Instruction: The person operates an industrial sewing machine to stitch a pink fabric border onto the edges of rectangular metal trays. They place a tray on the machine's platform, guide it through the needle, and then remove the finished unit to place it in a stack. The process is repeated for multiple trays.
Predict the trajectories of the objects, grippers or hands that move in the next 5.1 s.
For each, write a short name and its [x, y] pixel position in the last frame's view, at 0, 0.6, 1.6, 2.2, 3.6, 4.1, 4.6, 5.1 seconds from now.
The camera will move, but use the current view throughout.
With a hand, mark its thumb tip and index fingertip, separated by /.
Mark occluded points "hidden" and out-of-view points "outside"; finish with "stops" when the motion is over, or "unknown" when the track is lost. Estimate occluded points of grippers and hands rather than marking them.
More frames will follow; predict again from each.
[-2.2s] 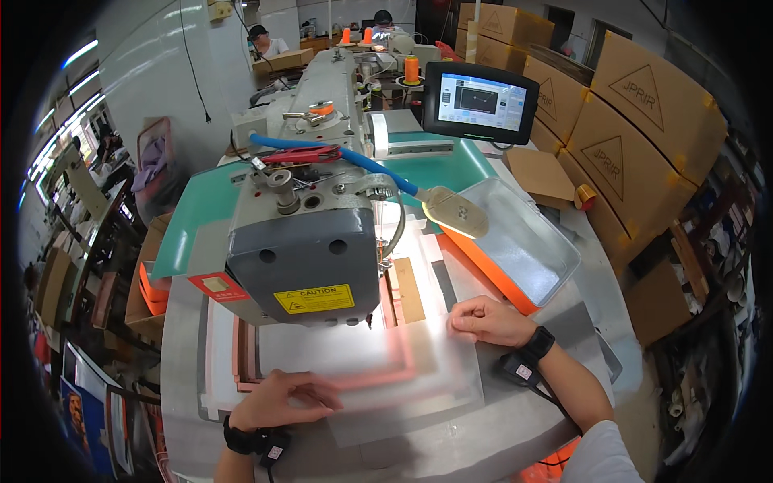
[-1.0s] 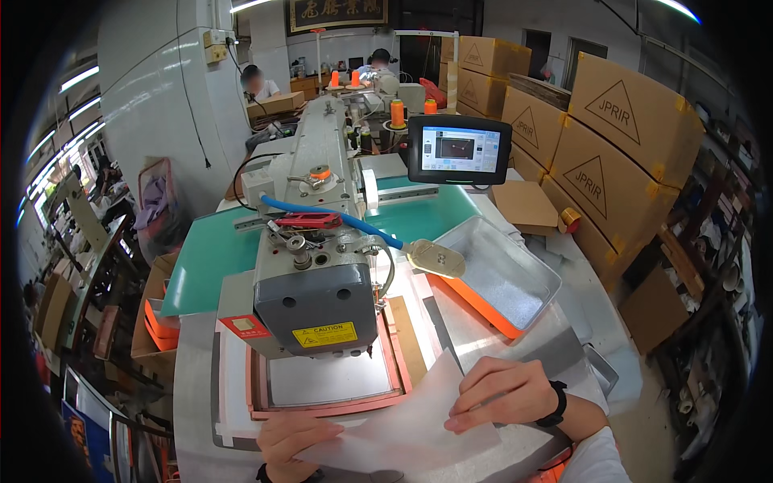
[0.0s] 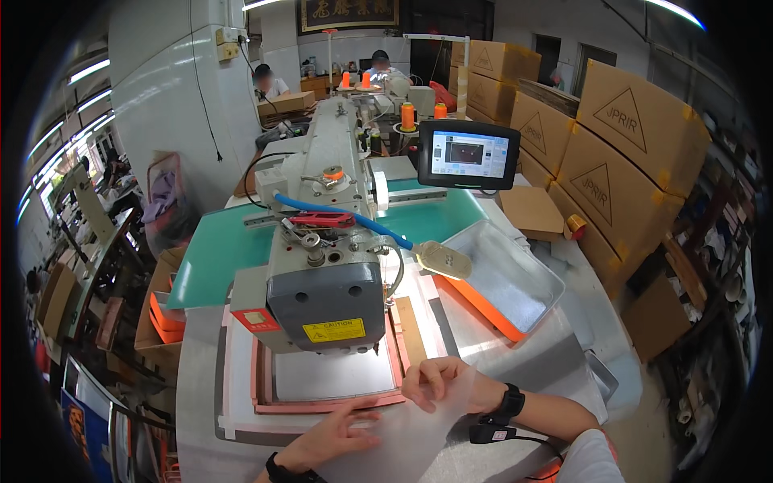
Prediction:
translucent white sheet: [393, 441] [325, 371] [326, 375] [329, 374] stops
left hand: [373, 441]/[371, 400] [241, 383]/[231, 343] [246, 348]/[267, 357] [262, 347]/[269, 353] [270, 372]/[276, 370] stops
right hand: [442, 393]/[444, 395] [377, 351]/[360, 337] [380, 170]/[376, 191] [380, 197]/[388, 181] [404, 364]/[395, 355] [408, 350]/[396, 344] [409, 355]/[396, 351] [409, 354]/[395, 351]

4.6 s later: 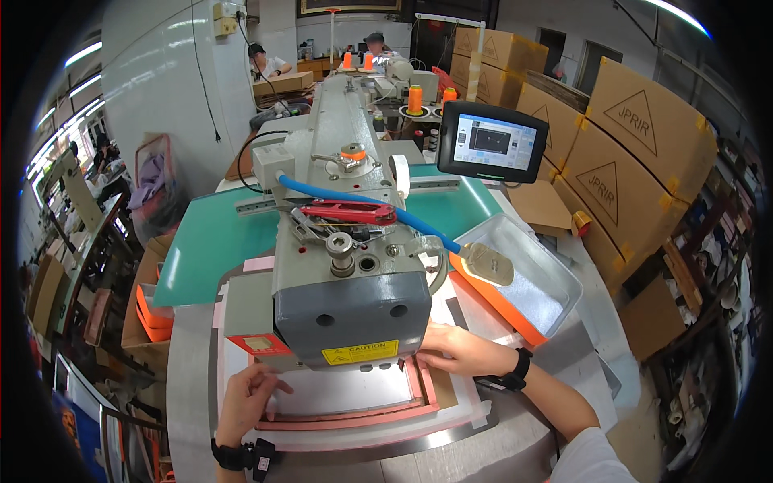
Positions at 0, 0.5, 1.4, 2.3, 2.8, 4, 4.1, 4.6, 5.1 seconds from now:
left hand: [273, 378]/[278, 378] [271, 378]/[274, 381] [284, 396]/[282, 390] [285, 393]/[279, 387] [278, 393]/[275, 389] [276, 392]/[276, 389] [276, 393]/[276, 390] [279, 393]/[276, 389] [281, 401]/[271, 383]
right hand: [426, 361]/[412, 357] [426, 361]/[411, 358] [429, 367]/[412, 360] [430, 368]/[419, 359] [429, 367]/[411, 357] [428, 368]/[415, 359] [430, 371]/[415, 365] [437, 373]/[401, 378] [446, 390]/[410, 406]

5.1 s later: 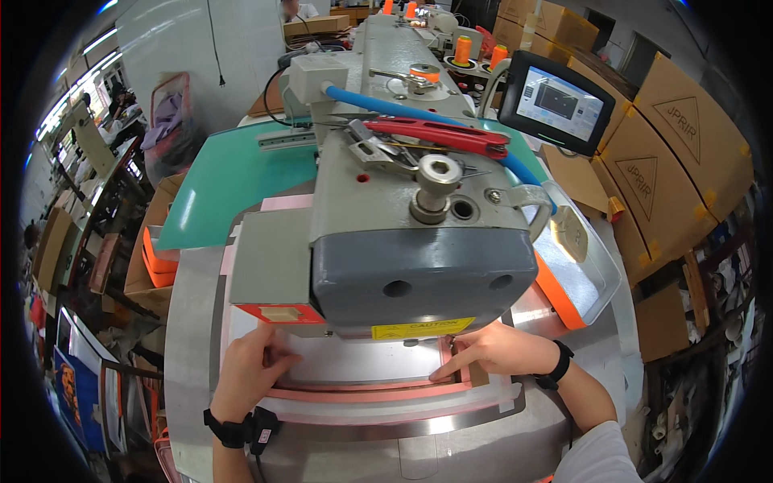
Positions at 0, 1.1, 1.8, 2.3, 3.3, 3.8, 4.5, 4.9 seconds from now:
translucent white sheet: [362, 361] [348, 359] [355, 364] [376, 362] [443, 342] [397, 362] [360, 356] [356, 359]
left hand: [292, 363]/[283, 341] [287, 364]/[282, 325] [293, 374]/[285, 354] [298, 338]/[296, 318] [394, 372]/[403, 300] [407, 405]/[418, 364] [415, 393]/[394, 343] [422, 396]/[429, 353]
right hand: [477, 365]/[437, 380] [477, 364]/[438, 380] [475, 364]/[441, 381] [468, 356]/[436, 377] [453, 300]/[432, 285] [452, 316]/[434, 308] [469, 381]/[450, 378] [467, 334]/[442, 333]

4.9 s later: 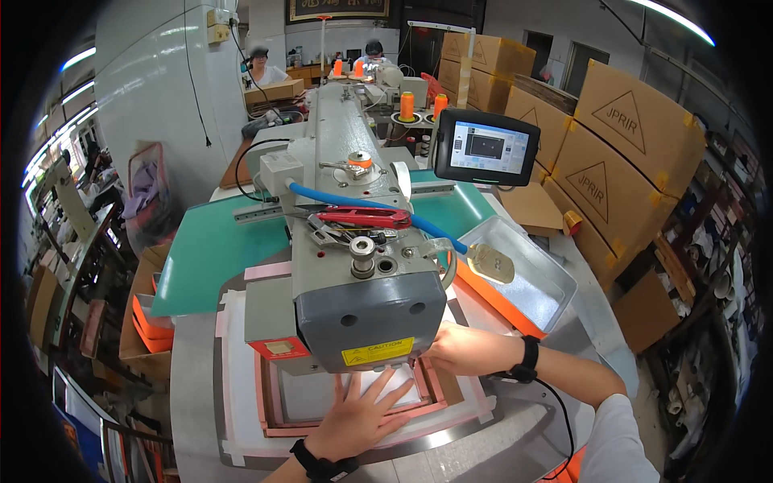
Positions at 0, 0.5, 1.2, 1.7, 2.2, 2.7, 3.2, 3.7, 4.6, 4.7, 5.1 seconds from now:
translucent white sheet: [338, 386] [329, 381] [391, 388] stops
orange tray with silver lining: [513, 275] [513, 275] [518, 274] [505, 420] [257, 482] [249, 403] [256, 365] [299, 365] [299, 369] [301, 369] [308, 365]
left hand: [407, 420]/[405, 383] [400, 417]/[396, 380] [383, 437]/[379, 401] [354, 454]/[363, 433] outside/[155, 456] [145, 361]/[161, 365] [171, 312]/[180, 326] [225, 301]/[217, 335] [177, 320]/[212, 328] [178, 317]/[213, 326] [183, 305]/[214, 304]
right hand: [436, 362]/[414, 364] [411, 359]/[398, 362] [535, 336]/[539, 322] outside/[594, 474] [383, 362]/[379, 344] [392, 349]/[396, 341] [399, 359]/[400, 354] [394, 364]/[386, 361] [394, 376]/[391, 366] [393, 376]/[389, 366] [397, 366]/[371, 364]

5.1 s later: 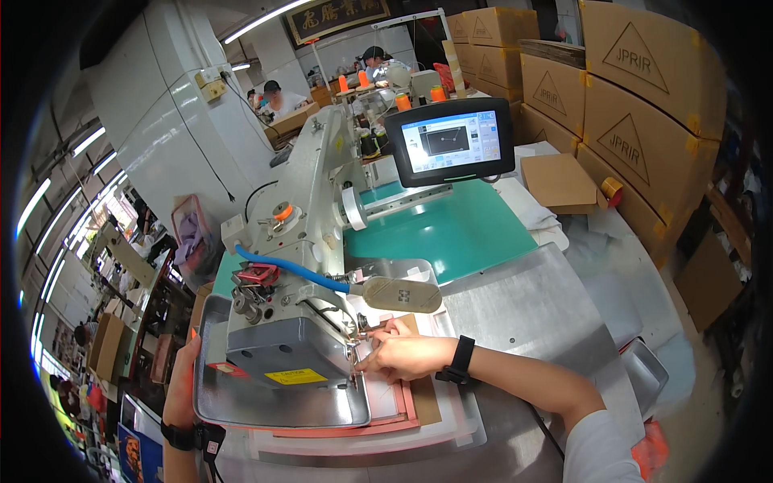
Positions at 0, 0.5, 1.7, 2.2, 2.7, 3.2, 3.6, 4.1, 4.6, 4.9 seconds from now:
orange tray with silver lining: [280, 380] [303, 385] [340, 388] [338, 385] [337, 386] [336, 384] [335, 386] [331, 392] [312, 421] [313, 423]
left hand: [189, 338]/[216, 335] [214, 363]/[234, 365] [290, 379]/[280, 346] [282, 423]/[268, 355] [277, 429]/[265, 360] [276, 428]/[267, 360] [277, 428]/[267, 359] [273, 434]/[263, 364] [261, 463]/[247, 394] [269, 422]/[251, 378]
right hand: [393, 379]/[368, 378] [407, 367]/[396, 366] [382, 364]/[390, 348] [421, 399]/[402, 327] [417, 406]/[402, 327] [415, 405]/[402, 323] [414, 405]/[401, 327] [405, 414]/[394, 335] [378, 454]/[386, 387] [382, 446]/[380, 378]

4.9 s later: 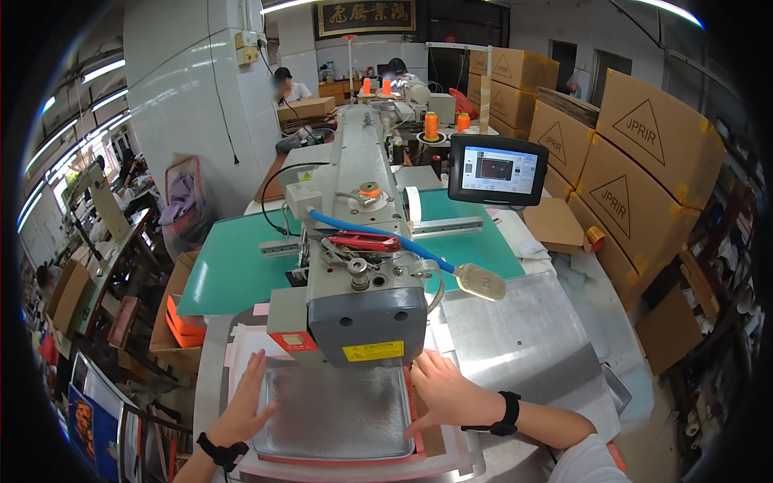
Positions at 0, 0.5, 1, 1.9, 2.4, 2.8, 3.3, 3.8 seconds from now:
orange tray with silver lining: [335, 411] [330, 409] [332, 409] [334, 408] [331, 410] [322, 409] [318, 409] [314, 406]
left hand: [278, 408]/[262, 359] [258, 407]/[254, 369] [259, 454]/[255, 374] [263, 457]/[254, 374] [261, 455]/[254, 375] [251, 457]/[248, 375] [249, 456]/[245, 373] [247, 453]/[239, 366]
right hand: [406, 433]/[409, 367] [407, 449]/[398, 370] [417, 456]/[406, 372] [414, 454]/[401, 378] [409, 417]/[408, 365] [387, 358]/[386, 349] [391, 354]/[393, 338] [384, 357]/[391, 352]

